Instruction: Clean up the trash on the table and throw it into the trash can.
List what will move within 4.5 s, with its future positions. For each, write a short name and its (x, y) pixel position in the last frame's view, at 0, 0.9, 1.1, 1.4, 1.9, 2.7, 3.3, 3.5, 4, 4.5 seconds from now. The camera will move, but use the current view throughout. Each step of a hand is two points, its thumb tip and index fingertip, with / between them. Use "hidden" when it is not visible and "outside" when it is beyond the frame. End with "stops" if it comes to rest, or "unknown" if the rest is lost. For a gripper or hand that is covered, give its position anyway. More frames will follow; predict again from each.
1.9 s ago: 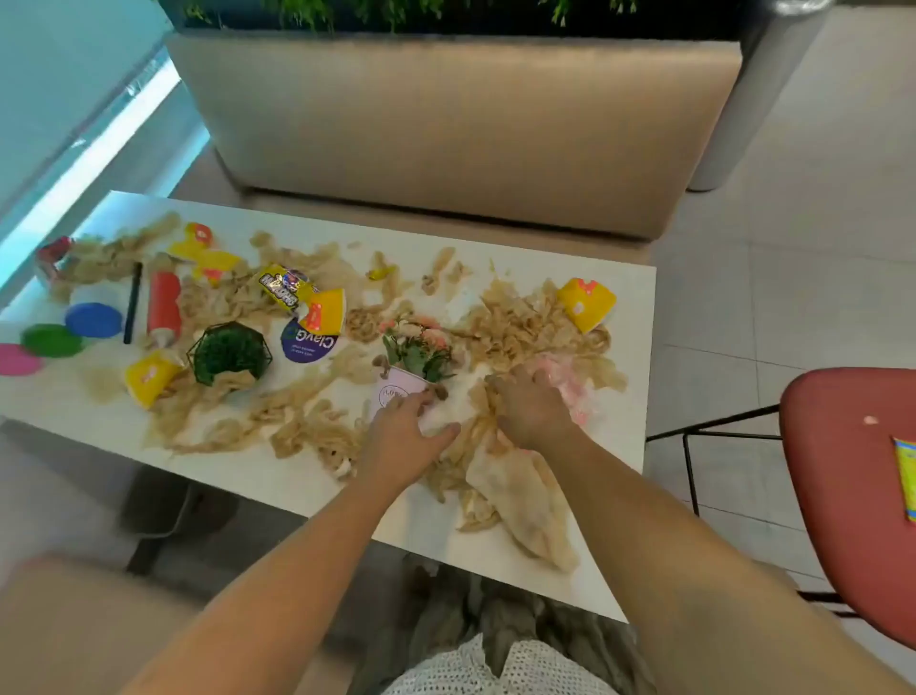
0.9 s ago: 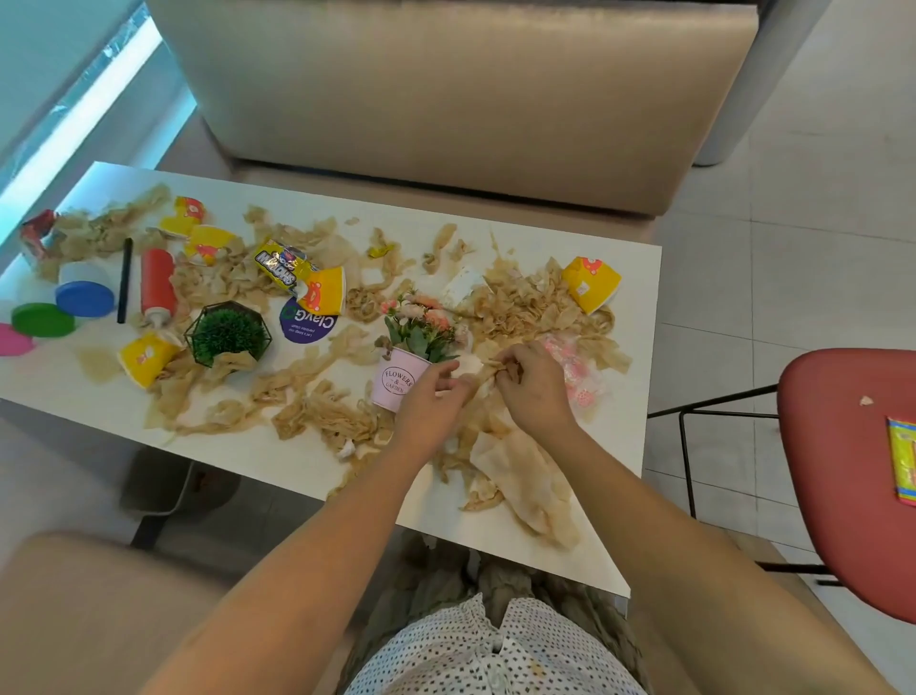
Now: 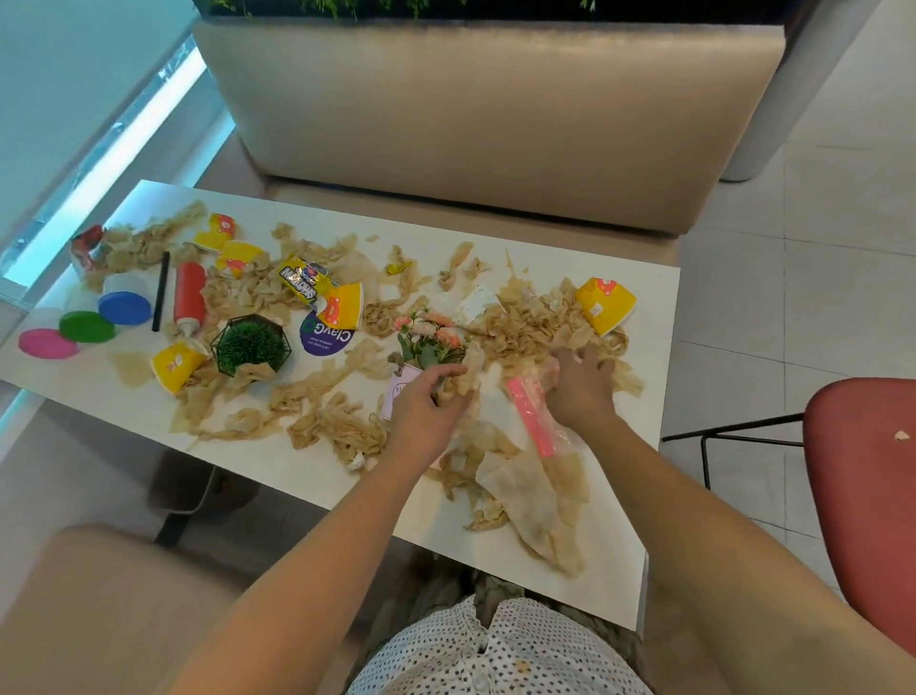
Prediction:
crumpled brown tissue: (458, 384) (459, 403) (461, 397) (468, 386) (440, 380) (258, 327) (65, 320) (43, 324) outside outside
clear zip bag with pink strip: (538, 410) (543, 398) (538, 371) (535, 385) (549, 420) (335, 268) (142, 294) (105, 292) outside outside
left hand: (467, 391)/(464, 367) (468, 408)/(457, 383) (469, 398)/(452, 374) (476, 386)/(455, 360) (450, 388)/(434, 363) (259, 323)/(257, 320) (54, 327)/(46, 305) (25, 326)/(23, 310) outside outside
right hand: (557, 391)/(555, 353) (571, 368)/(565, 360) (582, 347)/(572, 337) (582, 370)/(558, 343) (580, 395)/(571, 405) (355, 289)/(361, 258) (156, 284)/(162, 275) (129, 273)/(130, 270) (28, 300)/(24, 298) outside

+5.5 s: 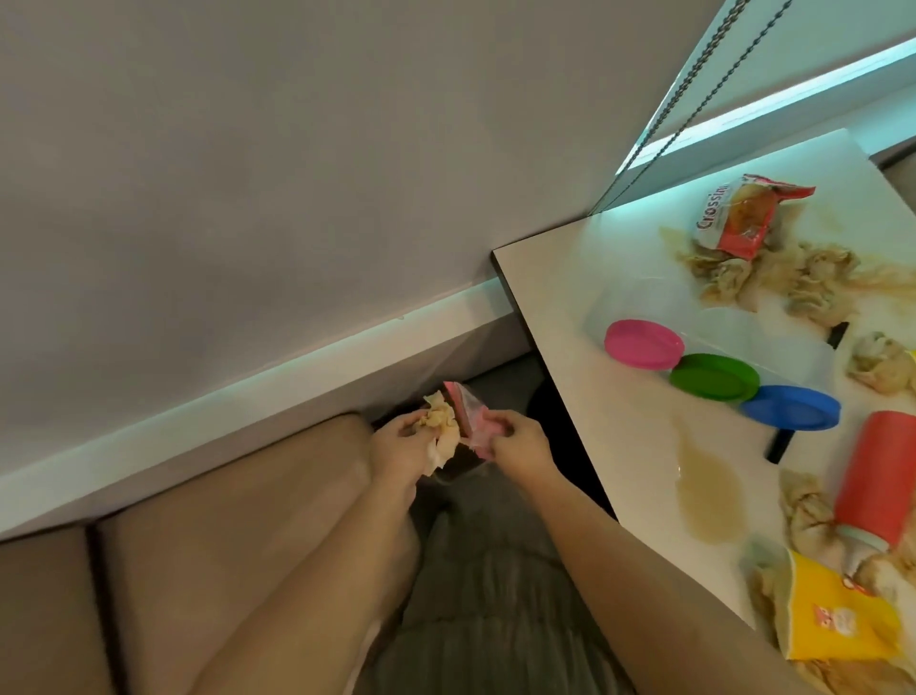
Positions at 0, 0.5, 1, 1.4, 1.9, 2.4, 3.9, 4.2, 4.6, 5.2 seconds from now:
red-orange Crossini snack wrapper: (744, 215) (744, 215) (744, 215) (744, 215) (744, 215) (744, 215) (720, 230) (715, 239) (731, 218) (663, 229)
left hand: (437, 420)/(431, 411) (440, 433)/(436, 425) (446, 438)/(421, 426) (447, 427)/(424, 407) (491, 350)/(475, 317) (679, 291)/(680, 251) (848, 233)/(855, 134) (834, 218)/(849, 166) (855, 186)/(839, 138) (738, 196)/(719, 189)
right hand: (489, 444)/(482, 414) (475, 434)/(477, 429) (471, 446)/(473, 429) (475, 422)/(472, 404) (528, 362)/(515, 334) (803, 261)/(799, 229) (844, 236)/(877, 203) (849, 232)/(887, 180) (859, 203)/(866, 187) (819, 232)/(820, 189)

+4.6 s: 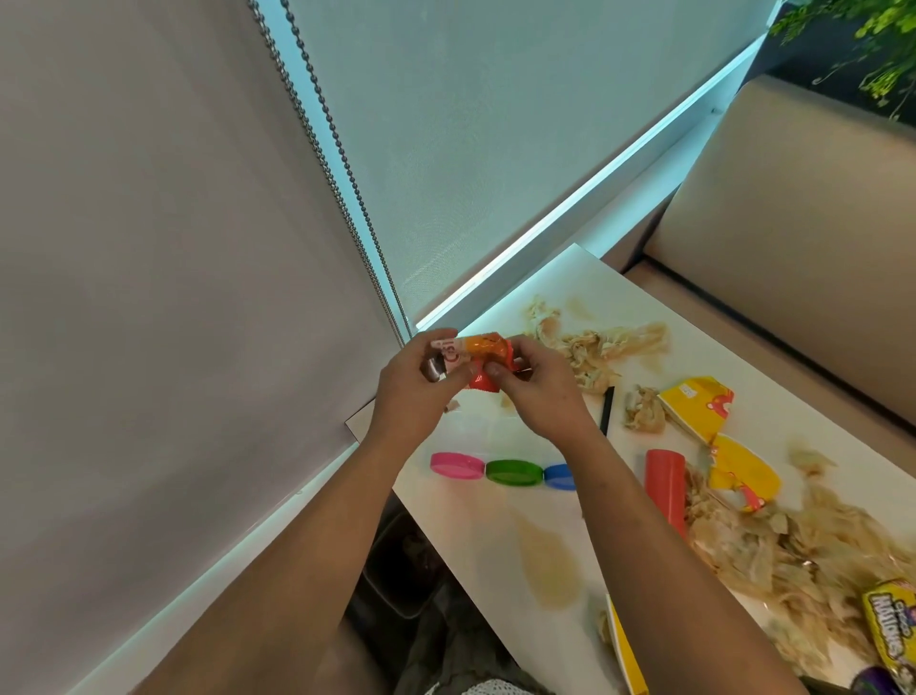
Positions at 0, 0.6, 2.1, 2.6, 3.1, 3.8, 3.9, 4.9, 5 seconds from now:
red-orange Crossini snack wrapper: (475, 360) (449, 373) (413, 387) (343, 479) (340, 553) (396, 573) (400, 575) (414, 566) (414, 566)
torn strip of brown tissue: (541, 320) (542, 316) (501, 308) (342, 501) (359, 576) (408, 552) (410, 553) (385, 590) (385, 590)
left hand: (472, 362)/(459, 334) (444, 365)/(439, 359) (378, 402)/(372, 386) (294, 512)/(292, 497) (304, 575)/(310, 572) (381, 574)/(374, 570) (384, 573)/(377, 572) (345, 578)/(339, 563) (342, 577)/(339, 562)
right hand: (491, 363)/(488, 355) (545, 344)/(539, 312) (526, 297)/(525, 279) (363, 485)/(361, 466) (369, 560)/(365, 552) (412, 570)/(407, 568) (410, 566)/(407, 565) (397, 585)/(393, 553) (392, 590)/(384, 564)

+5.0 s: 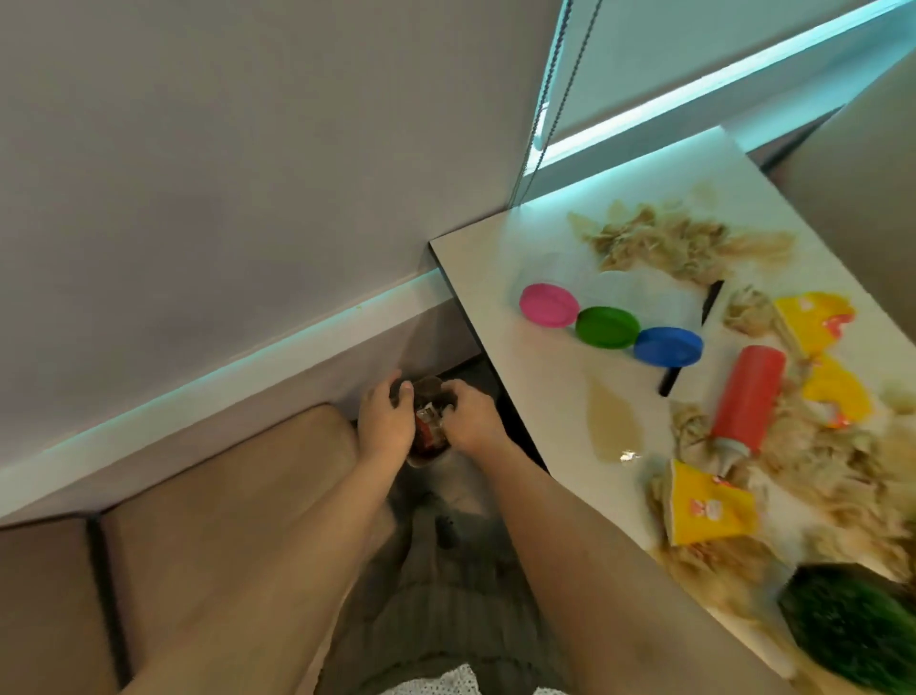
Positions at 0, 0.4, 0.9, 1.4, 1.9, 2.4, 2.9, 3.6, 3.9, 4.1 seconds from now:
soggy brown tissue clump: (627, 238) (627, 238) (627, 238) (627, 238) (645, 239) (646, 238) (680, 213) (662, 188) (657, 201) (654, 207)
long soggy brown tissue: (730, 246) (730, 246) (730, 246) (730, 246) (730, 246) (730, 246) (730, 246) (755, 239) (754, 245) (747, 247)
left hand: (403, 382)/(398, 372) (512, 356)/(507, 341) (662, 336)/(652, 317) (667, 219)/(659, 199) (639, 224)/(646, 217) (661, 212)/(665, 205) (699, 192)/(713, 163) (686, 178)/(683, 169) (683, 191)/(676, 186) (682, 194)/(673, 193)
right hand: (449, 408)/(442, 386) (569, 419)/(549, 395) (771, 400)/(754, 371) (776, 305)/(764, 279) (742, 278)/(732, 258) (724, 252)/(718, 236) (693, 207)/(702, 194) (695, 248)/(721, 214) (687, 257)/(693, 218) (699, 254)/(684, 237)

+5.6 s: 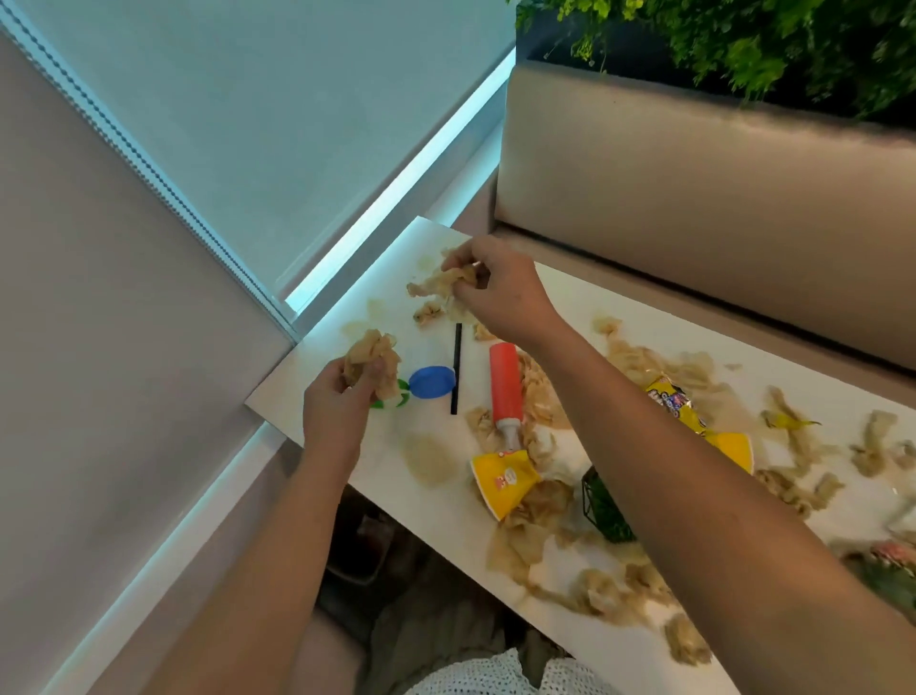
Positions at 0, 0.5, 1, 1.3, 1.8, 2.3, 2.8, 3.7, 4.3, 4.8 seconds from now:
soggy brown tissue clump: (372, 360) (306, 455) (274, 518) (296, 532) (336, 557) (361, 542) stops
long soggy brown tissue: (445, 281) (308, 424) (241, 518) (278, 522) (328, 532) (344, 532) hidden hidden hidden hidden
left hand: (380, 355)/(375, 352) (277, 460)/(276, 452) (217, 521)/(217, 518) (244, 529)/(243, 527) (301, 539)/(298, 547) (321, 537)/(316, 542) (282, 542)/(268, 535) (322, 400)/(310, 376) (360, 325)/(361, 313) (367, 335)/(381, 335)
right hand: (463, 284)/(449, 271) (319, 428)/(302, 420) (254, 521)/(243, 512) (288, 527)/(274, 521) (337, 530)/(328, 529) (351, 542)/(345, 518) (294, 513)/(279, 509) (445, 351)/(427, 341) (436, 299)/(421, 282) (434, 319)/(421, 308)

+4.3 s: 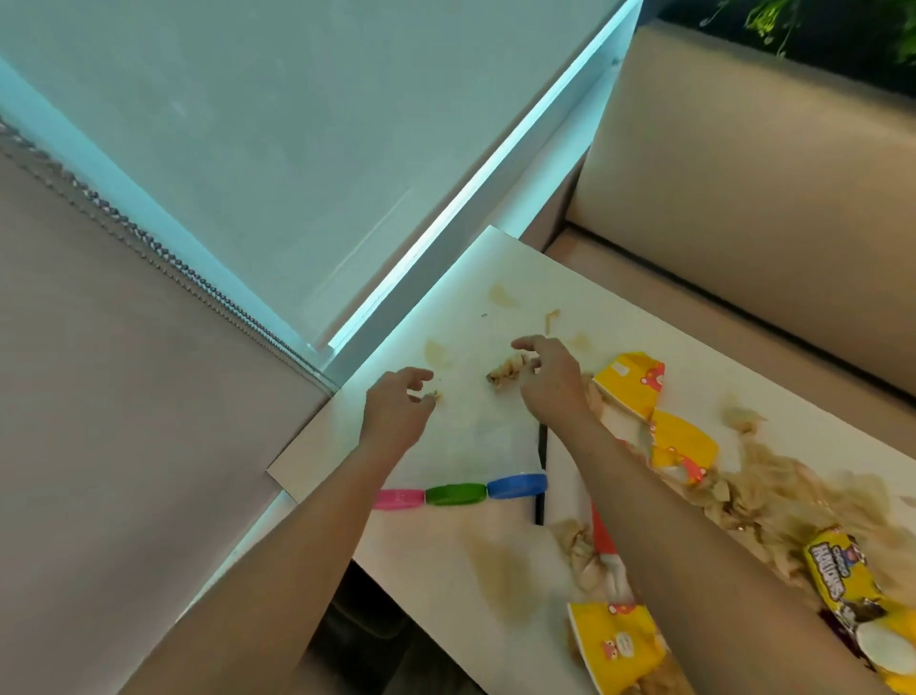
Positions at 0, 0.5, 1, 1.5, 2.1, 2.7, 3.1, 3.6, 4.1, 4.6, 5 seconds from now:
small oblong brown tissue wad: (505, 371) (501, 376) (493, 361) (502, 361) (495, 362) (499, 355) (536, 380) (463, 600) (294, 693) (299, 647) (326, 616)
small round brown tissue wad: (591, 396) (591, 396) (591, 396) (591, 396) (581, 382) (570, 385) (581, 410) (538, 559) (349, 661) (339, 619) (349, 603)
tiny brown tissue scrap: (435, 397) (443, 388) (478, 357) hidden hidden hidden hidden hidden hidden hidden hidden
left hand: (429, 394)/(430, 375) (429, 391)/(444, 390) (468, 360)/(477, 354) (501, 357)/(508, 344) (487, 357)/(495, 346) (494, 348)/(500, 337) (530, 376)/(537, 361) (458, 599)/(456, 581) outside/(263, 680) (285, 651)/(281, 638) (310, 616)/(307, 612)
right hand: (534, 371)/(514, 344) (519, 384)/(500, 363) (499, 363)/(492, 351) (507, 353)/(511, 357) (582, 414)/(568, 384) (578, 397)/(567, 388) (583, 416)/(579, 407) (537, 577)/(535, 562) (350, 671)/(344, 666) (340, 624)/(334, 615) (347, 617)/(342, 576)

